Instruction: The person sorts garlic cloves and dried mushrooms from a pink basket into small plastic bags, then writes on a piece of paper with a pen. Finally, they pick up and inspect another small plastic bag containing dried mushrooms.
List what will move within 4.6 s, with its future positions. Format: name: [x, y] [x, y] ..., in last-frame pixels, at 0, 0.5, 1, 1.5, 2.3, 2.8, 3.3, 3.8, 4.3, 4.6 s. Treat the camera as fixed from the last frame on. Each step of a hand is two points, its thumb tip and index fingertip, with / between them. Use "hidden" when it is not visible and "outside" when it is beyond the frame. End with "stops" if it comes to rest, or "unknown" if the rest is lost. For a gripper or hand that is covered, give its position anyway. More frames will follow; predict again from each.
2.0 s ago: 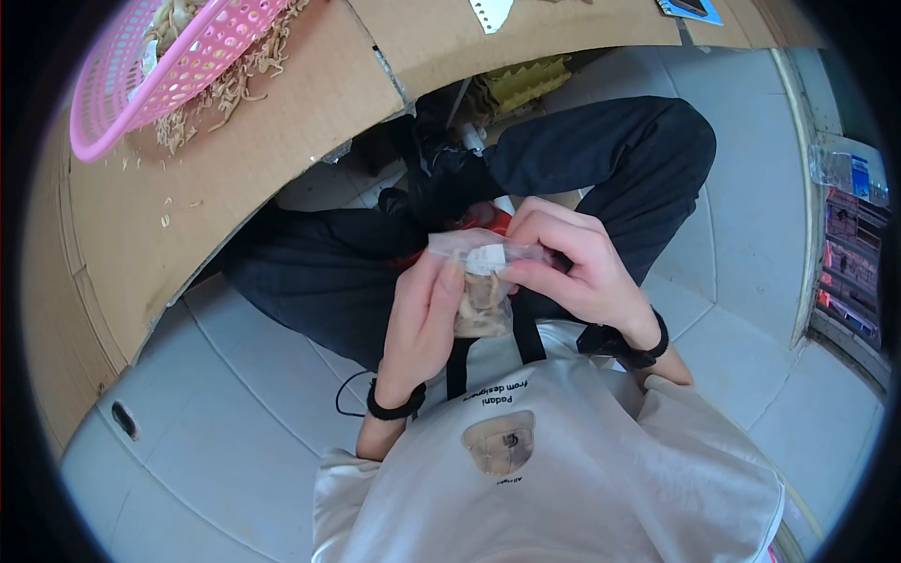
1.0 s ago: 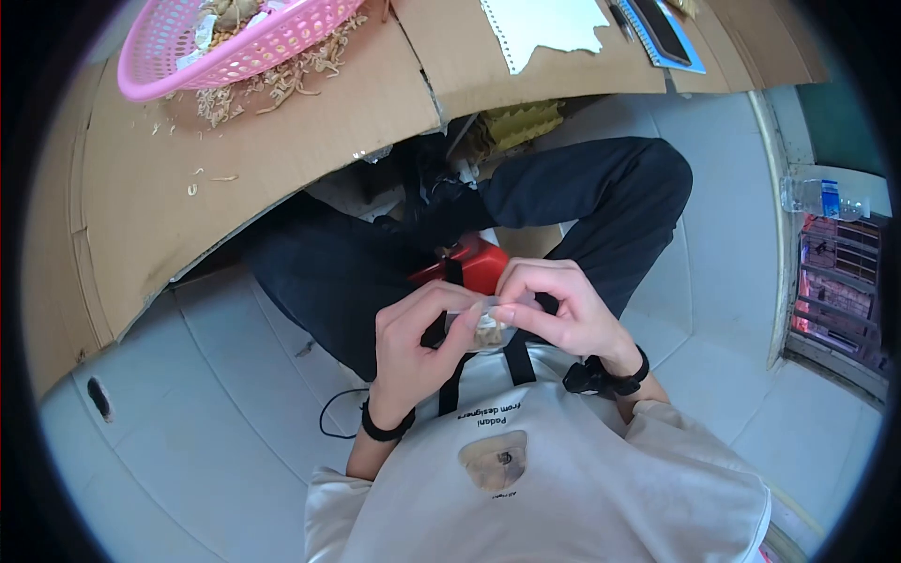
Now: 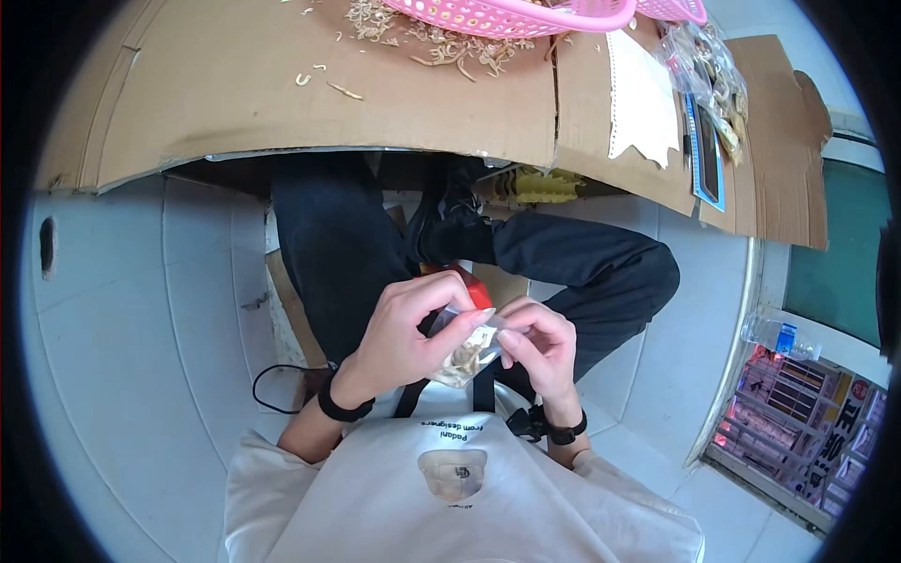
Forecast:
small clear zip bag of dried mushroom strips: [466, 348] [489, 334] [487, 345] [513, 342] [789, 139] [731, 81] hidden hidden hidden hidden
left hand: [479, 317]/[463, 316] [481, 303]/[470, 311] [495, 325]/[488, 325] [515, 319]/[511, 301] unknown
right hand: [497, 338]/[495, 331] [512, 331]/[510, 327] [511, 336]/[510, 330] [473, 376]/[481, 337] [779, 158]/[782, 152] [755, 77]/[749, 79] unknown

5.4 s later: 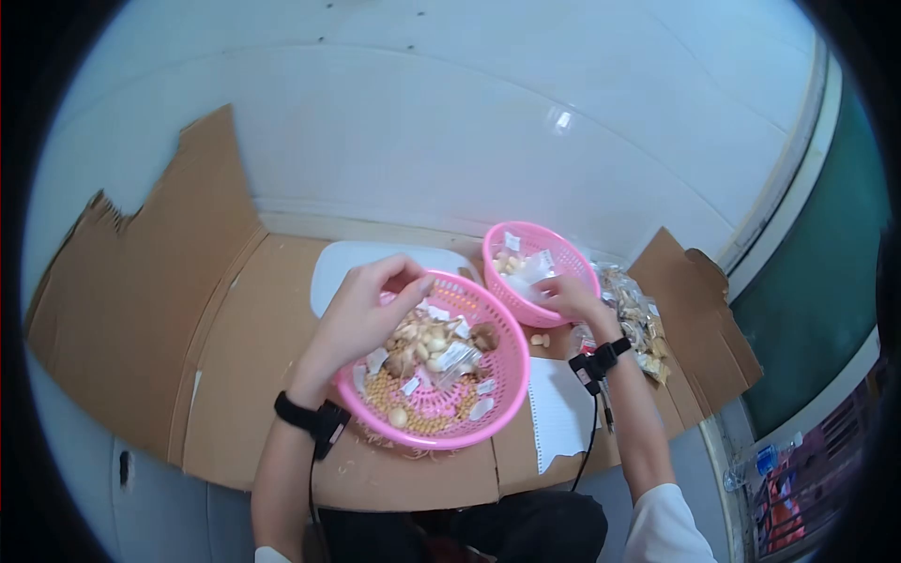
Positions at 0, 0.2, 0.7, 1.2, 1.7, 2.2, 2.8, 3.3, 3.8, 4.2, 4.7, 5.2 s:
small empty clear zip bag: [534, 279] [535, 280] [550, 292] [527, 279] [423, 308] [421, 318] [419, 331] [420, 337] [426, 341] [431, 347] [435, 350] [427, 365]
left hand: [429, 282]/[423, 288] [399, 274]/[391, 282] [397, 280]/[387, 285] [406, 288]/[390, 268] [435, 344]/[424, 270] [438, 350]/[433, 279] [436, 358]/[438, 298] [439, 350]/[427, 319] [437, 326]/[437, 331] [438, 325]/[437, 331] [434, 327]/[450, 329] [441, 347]/[444, 351]
right hand: [534, 305]/[534, 292] [543, 300]/[551, 298] [573, 306]/[569, 295] [555, 274]/[533, 262] [432, 314]/[426, 299] [458, 310]/[443, 306] [448, 337]/[414, 337] [439, 336]/[421, 326] [452, 327]/[420, 332] [439, 336]/[423, 336] [435, 353]/[423, 348] [432, 364]/[425, 372]

